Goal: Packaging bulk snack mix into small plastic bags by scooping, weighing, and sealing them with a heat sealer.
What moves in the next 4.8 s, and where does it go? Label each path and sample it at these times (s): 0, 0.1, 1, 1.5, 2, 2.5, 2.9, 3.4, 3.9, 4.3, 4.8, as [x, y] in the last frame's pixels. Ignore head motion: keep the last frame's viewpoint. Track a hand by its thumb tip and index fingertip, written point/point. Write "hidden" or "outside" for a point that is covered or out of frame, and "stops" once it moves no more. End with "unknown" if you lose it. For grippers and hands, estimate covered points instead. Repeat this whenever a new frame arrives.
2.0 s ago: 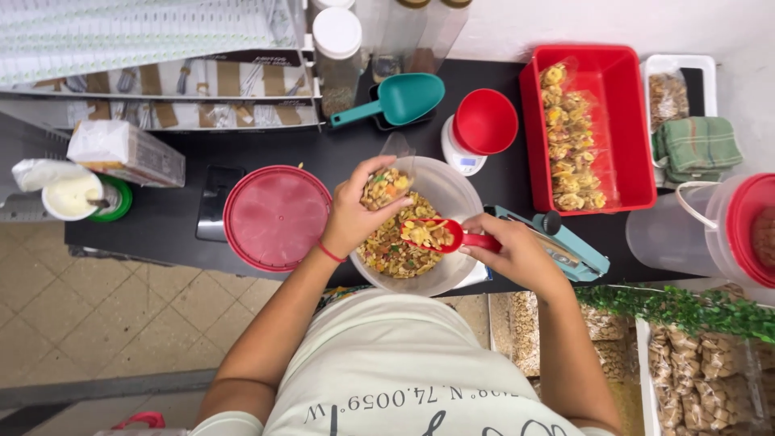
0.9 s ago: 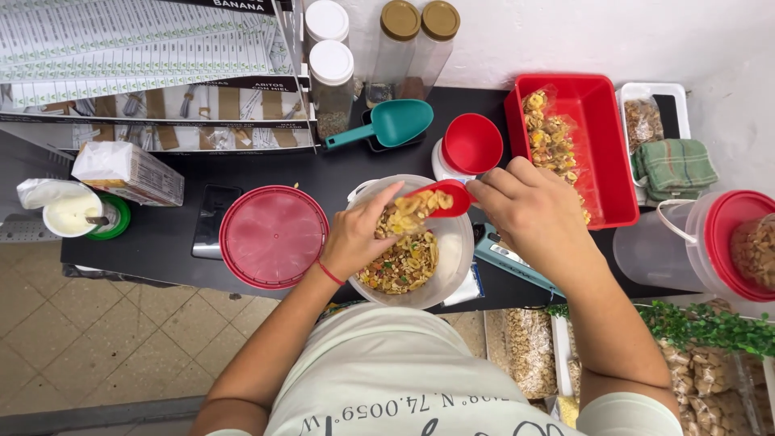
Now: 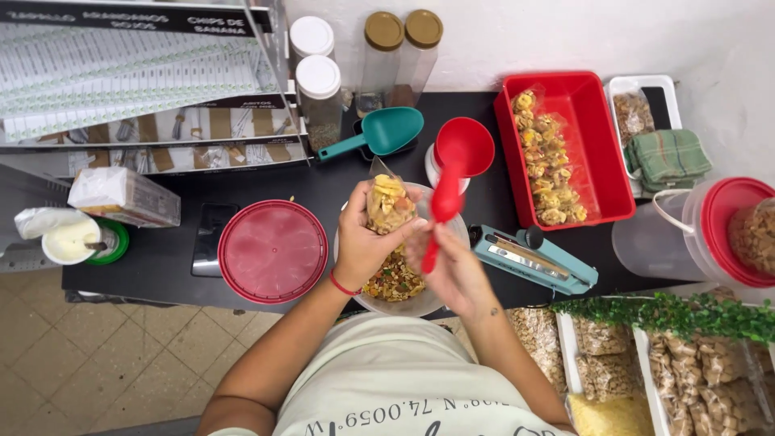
small red plastic scoop: [443, 203] [431, 207] [440, 202] [439, 206] [452, 201] [454, 206] [513, 233] [540, 253] [537, 250] [561, 246] [522, 231]
small clear plastic snack bag: [387, 202] [394, 205] [395, 225] [409, 224] [409, 223] [423, 231] [446, 188] [471, 148] [465, 162] [457, 162] [457, 162]
left hand: [429, 220]/[402, 183] [435, 222]/[407, 183] [441, 249]/[418, 176] [420, 244]/[401, 248] [465, 237]/[443, 160] [454, 211]/[454, 201] [479, 167]/[462, 171] [487, 141]/[477, 139] [487, 152]/[475, 147] [447, 194]/[446, 181] [353, 207]/[353, 186]
right hand: [436, 228]/[425, 228] [428, 228]/[415, 221] [428, 217]/[411, 201] [432, 220]/[421, 208] [445, 216]/[432, 205] [445, 224]/[435, 214] [497, 249]/[486, 246] [521, 268]/[512, 266] [519, 265]/[508, 265] [543, 263]/[533, 260] [525, 255]/[510, 245]

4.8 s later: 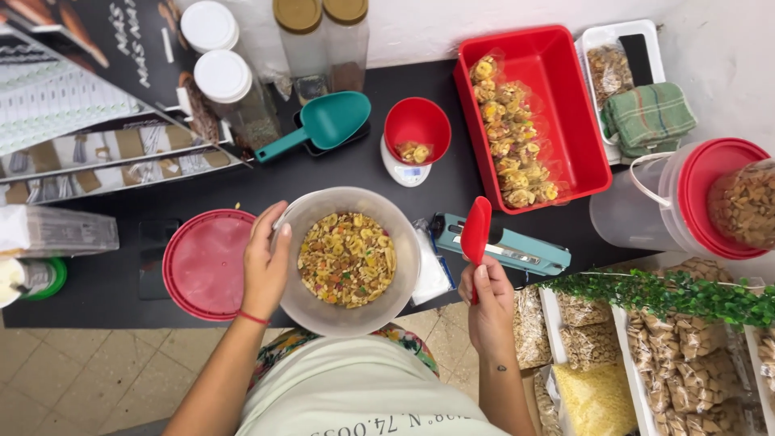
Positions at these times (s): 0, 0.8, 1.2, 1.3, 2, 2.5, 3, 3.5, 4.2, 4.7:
small red plastic scoop: [476, 237] [344, 268] [343, 276] [346, 283] [359, 270] [455, 175] [438, 168] [436, 166] [454, 178] [380, 266]
right hand: [480, 266]/[465, 254] [356, 247]/[354, 253] [353, 260]/[351, 260] [354, 267]/[352, 266] [379, 268]/[370, 257] [466, 195]/[476, 184] [453, 186]/[461, 176] [453, 184]/[460, 175] [467, 200]/[474, 186] [407, 270]/[404, 268]

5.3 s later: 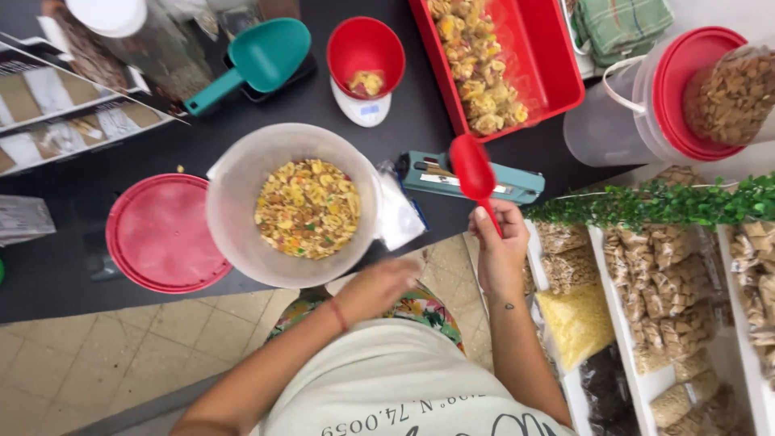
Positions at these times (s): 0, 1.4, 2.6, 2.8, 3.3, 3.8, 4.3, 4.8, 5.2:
small red plastic scoop: [475, 177] [470, 193] [406, 202] [380, 202] [318, 160] [302, 150] [289, 196] [253, 284] [306, 166]
small clear plastic snack bag: hidden hidden [327, 263] [308, 251] [258, 231] [257, 221] [251, 242] [267, 246] [222, 184]
left hand: [413, 283]/[422, 272] [413, 228]/[390, 202] [307, 255]/[309, 252] [277, 253]/[276, 258] [220, 223]/[220, 213] [238, 201]/[244, 205] [272, 242]/[272, 211] [273, 239]/[301, 229] [212, 186]/[213, 182]
right hand: [479, 210]/[485, 205] [484, 217]/[484, 210] [378, 239]/[380, 234] [351, 238]/[355, 235] [297, 197]/[286, 191] [279, 189]/[290, 210] [287, 270]/[265, 245] [256, 292]/[268, 284] [320, 197]/[324, 172]

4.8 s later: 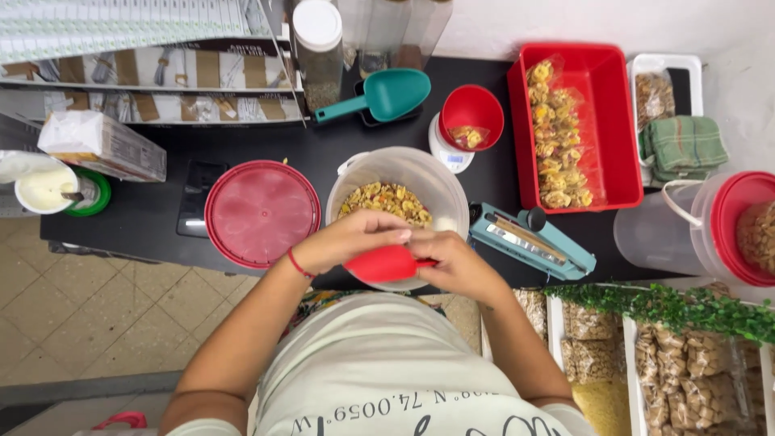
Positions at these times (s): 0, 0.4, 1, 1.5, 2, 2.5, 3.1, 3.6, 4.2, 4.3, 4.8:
small red plastic scoop: [390, 264] [452, 184] [402, 193] [397, 212] [398, 244] [392, 243] [464, 208] [469, 196] [449, 211] [444, 212] [423, 209]
small clear plastic snack bag: [406, 237] [373, 179] [382, 186] [381, 189] [380, 189] [377, 189] [392, 197] [393, 200] [401, 208] stops
left hand: [413, 233]/[425, 234] [364, 178]/[367, 175] [374, 185]/[378, 183] [375, 185]/[377, 183] [375, 186]/[376, 186] [374, 183]/[377, 181] [385, 191]/[388, 184] [390, 197]/[391, 196] [398, 204]/[401, 202] [400, 203]/[405, 202] [408, 229]/[412, 173]
right hand: [392, 272]/[401, 268] [456, 211]/[463, 193] [419, 204]/[418, 206] [403, 201]/[392, 197] [423, 245]/[387, 244] [414, 239]/[392, 229] [477, 228]/[470, 193] [486, 215]/[481, 180] [469, 223]/[457, 190] [461, 225]/[450, 190] [440, 221]/[430, 199]

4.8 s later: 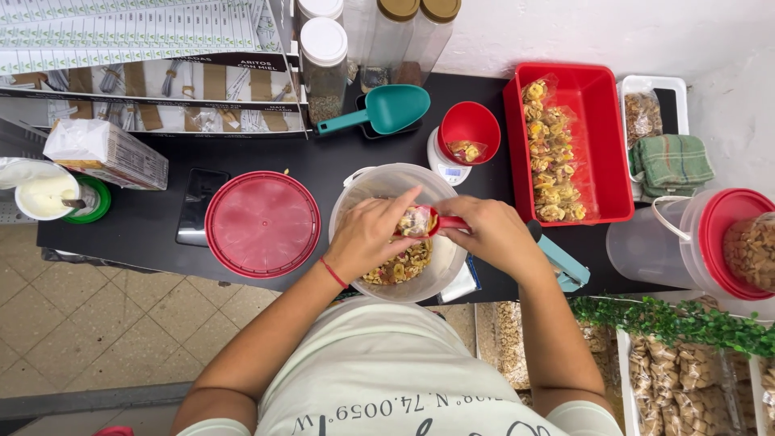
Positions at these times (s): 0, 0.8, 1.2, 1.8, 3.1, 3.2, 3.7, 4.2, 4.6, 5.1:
small red plastic scoop: [427, 222] [439, 218] [437, 214] [459, 190] hidden hidden [392, 243] [395, 245] [479, 211] [478, 212]
small clear plastic snack bag: [411, 223] [405, 237] [405, 229] [405, 220] [378, 189] [378, 189] [379, 192] [376, 188] [380, 198] [394, 213]
left hand: [413, 241]/[418, 186] [406, 270]/[414, 222] [415, 256]/[422, 220] [414, 245]/[418, 212] [391, 205]/[383, 163] [393, 206]/[384, 163] [396, 207]/[386, 164] [396, 205]/[384, 164] [388, 211]/[389, 176] [404, 238]/[404, 181]
right hand: [444, 233]/[435, 212] [443, 220]/[425, 203] [445, 224]/[424, 198] [490, 214]/[452, 195] [403, 231]/[404, 228] [403, 235]/[403, 233] [402, 252]/[401, 249] [413, 251]/[404, 235] [503, 223]/[488, 192] [494, 218]/[478, 193]

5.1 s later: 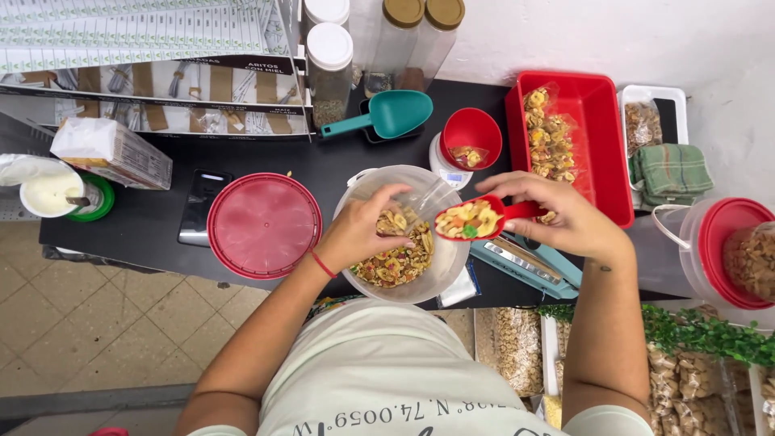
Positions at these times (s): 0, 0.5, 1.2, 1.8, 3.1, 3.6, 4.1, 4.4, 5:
small red plastic scoop: [482, 218] [455, 229] [450, 228] [432, 264] [482, 205] [479, 212] [481, 215] [502, 208] [480, 251]
small clear plastic snack bag: [398, 218] [403, 217] [401, 218] [401, 227] [391, 213] [394, 216] [393, 217] [402, 231] [406, 235]
left hand: [408, 243]/[409, 186] [407, 242]/[411, 189] [406, 241]/[409, 194] [410, 252]/[414, 198] [387, 227]/[392, 179] [363, 197]/[394, 181] [392, 237]/[398, 185] [412, 266]/[411, 211] [419, 272]/[424, 214]
right hand: [498, 224]/[483, 199] [477, 232]/[458, 212] [473, 236]/[452, 213] [457, 263]/[430, 243] [503, 225]/[498, 196] [499, 232]/[494, 202] [499, 234]/[493, 206] [522, 227]/[517, 197] [508, 254]/[488, 232]

